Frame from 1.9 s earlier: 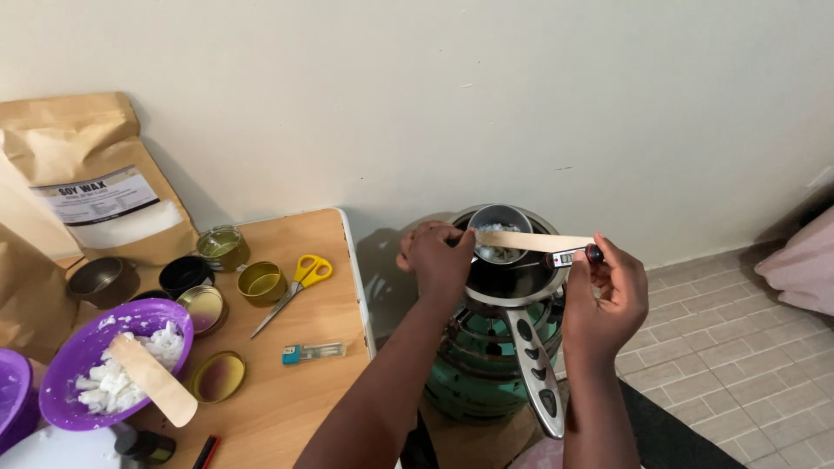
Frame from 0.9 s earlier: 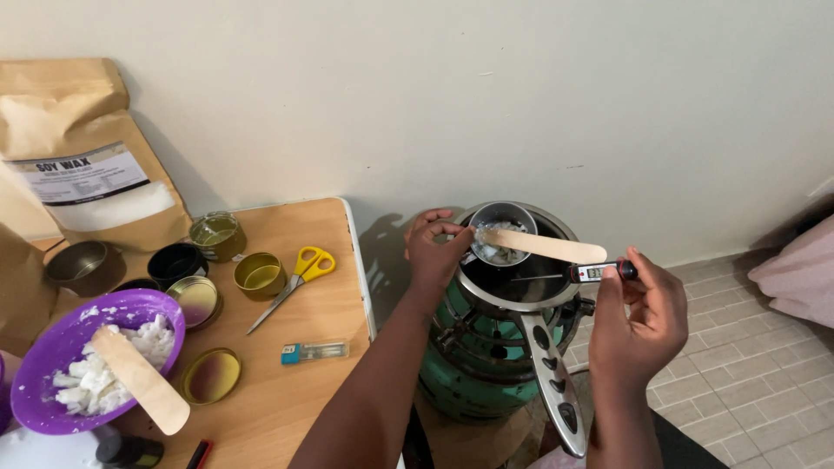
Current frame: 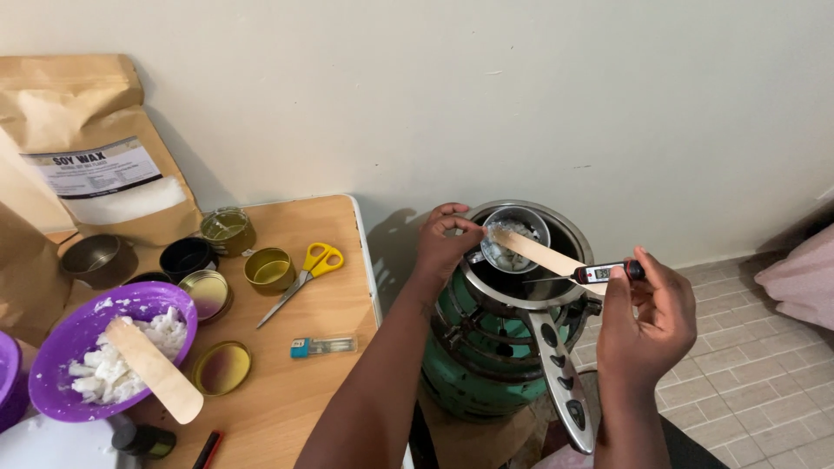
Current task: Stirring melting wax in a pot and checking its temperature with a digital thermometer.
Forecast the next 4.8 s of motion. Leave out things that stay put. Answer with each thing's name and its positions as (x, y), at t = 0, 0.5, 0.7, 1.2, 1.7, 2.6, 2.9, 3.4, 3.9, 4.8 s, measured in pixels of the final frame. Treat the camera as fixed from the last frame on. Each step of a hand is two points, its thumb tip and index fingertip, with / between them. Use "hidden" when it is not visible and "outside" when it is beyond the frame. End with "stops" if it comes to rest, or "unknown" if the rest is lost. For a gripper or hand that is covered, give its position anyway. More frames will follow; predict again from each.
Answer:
wooden stirring stick: (545, 257) (542, 259) (543, 255) (548, 255) (556, 254) (558, 239) (555, 235) (550, 217) stops
left hand: (483, 228)/(479, 231) (487, 230)/(482, 233) (487, 228)/(481, 231) (482, 247)/(469, 231) (481, 266)/(479, 257) (478, 254)/(474, 242) (478, 253)/(474, 241) (477, 252)/(473, 243) stops

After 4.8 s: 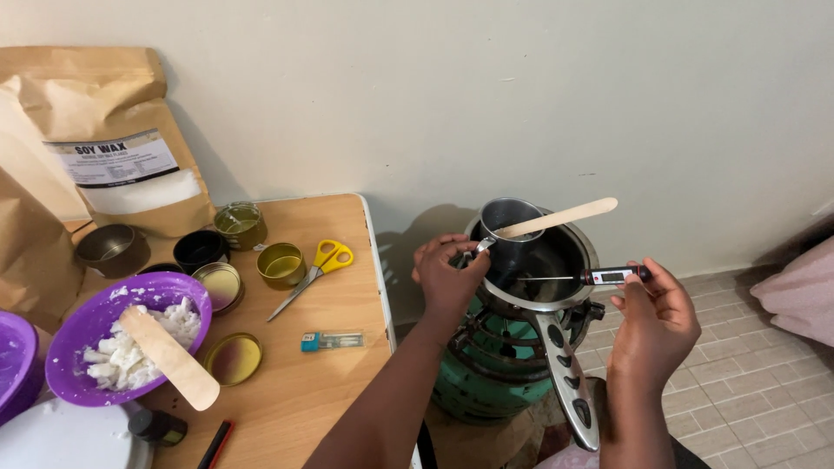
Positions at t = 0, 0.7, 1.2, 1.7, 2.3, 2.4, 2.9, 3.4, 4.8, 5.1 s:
small steel cup with handle: (509, 233) (515, 240) (528, 251) (529, 250) (522, 243) (522, 243) (524, 245) (525, 242) (519, 235) (518, 234)
digital probe thermometer: (609, 275) (607, 276) (610, 279) (612, 282) (612, 282) (612, 282) (611, 282) (609, 281) (627, 270) (582, 285)
wooden stirring stick: (556, 219) (565, 225) (581, 240) (576, 246) (568, 236) (568, 236) (573, 239) (570, 239) (565, 236) (563, 232)
right hand: (630, 278)/(646, 260) (628, 276)/(644, 261) (630, 277)/(645, 260) (635, 283)/(649, 266) (631, 283)/(648, 267) (633, 283)/(648, 266) (633, 283)/(647, 266) (630, 283)/(644, 267) (650, 282)/(664, 272) (608, 298)/(625, 283)

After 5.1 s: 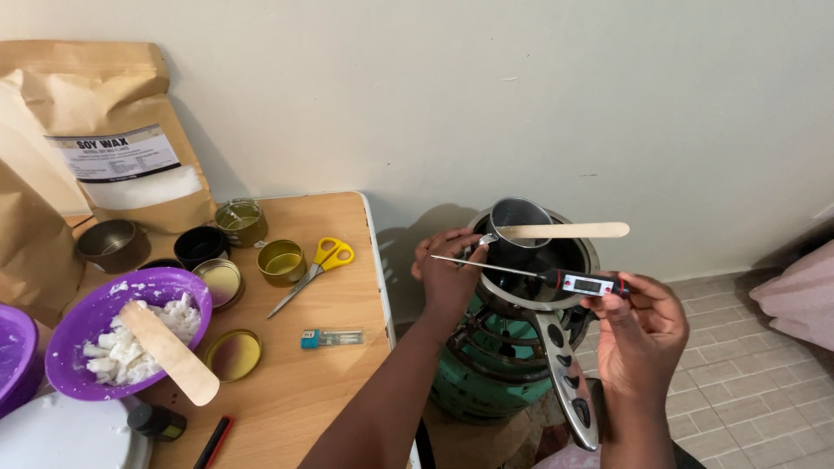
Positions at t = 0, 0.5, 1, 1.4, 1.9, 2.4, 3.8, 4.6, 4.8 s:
digital probe thermometer: (582, 284) (578, 286) (572, 287) (572, 287) (584, 279) (647, 275) (621, 280) stops
right hand: (609, 297)/(625, 282) (599, 300)/(615, 286) (594, 301)/(609, 285) (593, 301)/(609, 284) (607, 294)/(620, 277) (680, 288)/(697, 281) (645, 283)/(661, 274) stops

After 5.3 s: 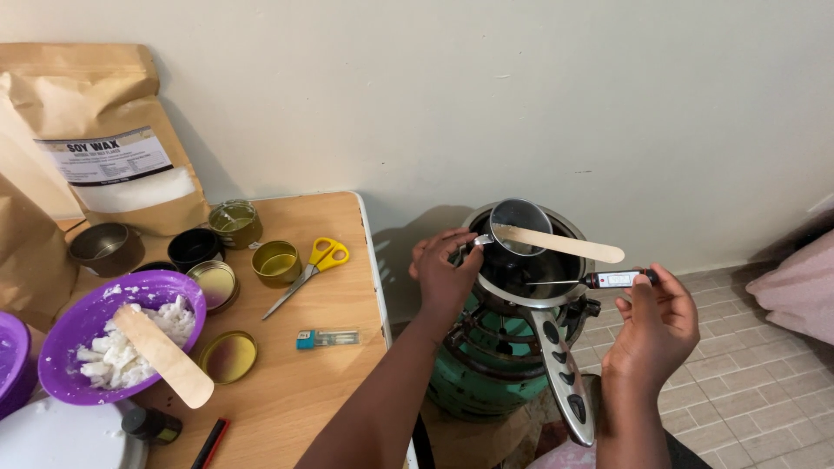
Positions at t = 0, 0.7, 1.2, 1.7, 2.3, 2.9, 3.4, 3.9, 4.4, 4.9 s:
right hand: (640, 280)/(655, 268) (638, 280)/(653, 269) (637, 280)/(652, 268) (638, 280)/(653, 268) (638, 280)/(655, 267) (634, 283)/(648, 266) (622, 282)/(636, 267) stops

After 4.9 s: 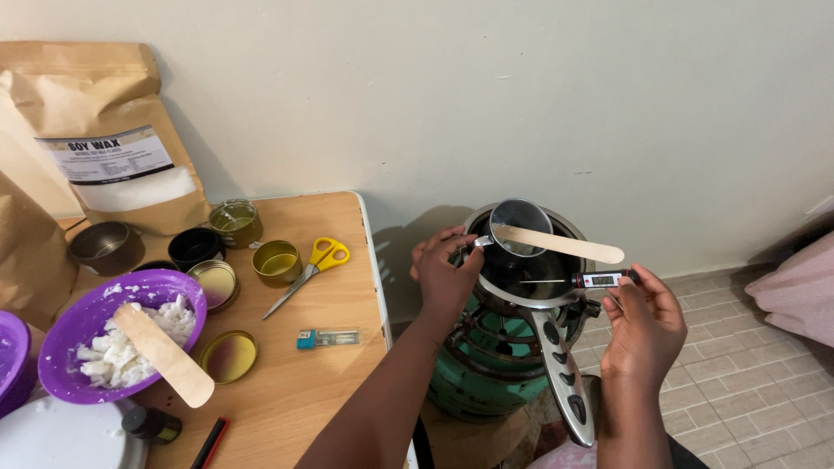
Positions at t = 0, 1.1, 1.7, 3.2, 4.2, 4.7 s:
small steel cup with handle: (519, 234) (508, 232) (517, 241) (512, 235) (525, 255) (523, 249)
wooden stirring stick: (560, 244) (555, 217) (565, 227) (558, 228) (584, 230) (577, 232)

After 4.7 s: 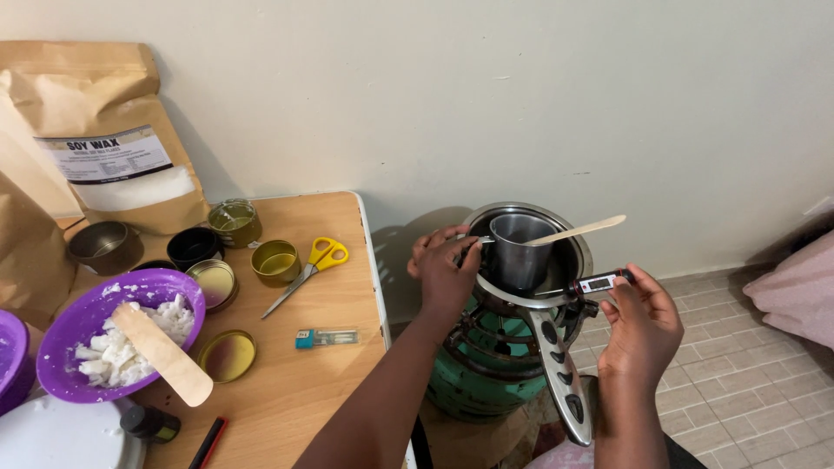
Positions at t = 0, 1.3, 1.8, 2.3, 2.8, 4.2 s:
small steel cup with handle: (521, 249) (507, 233) (505, 233) (511, 234) stops
digital probe thermometer: (596, 283) (598, 277) (596, 281) (595, 280) (594, 280) (629, 278)
wooden stirring stick: (575, 232) (554, 220) (551, 219) (557, 229) stops
right hand: (616, 281)/(630, 267) (621, 280)/(637, 268) (619, 278)/(636, 268) (620, 280)/(633, 267) (617, 280)/(633, 267) (659, 283)/(682, 274)

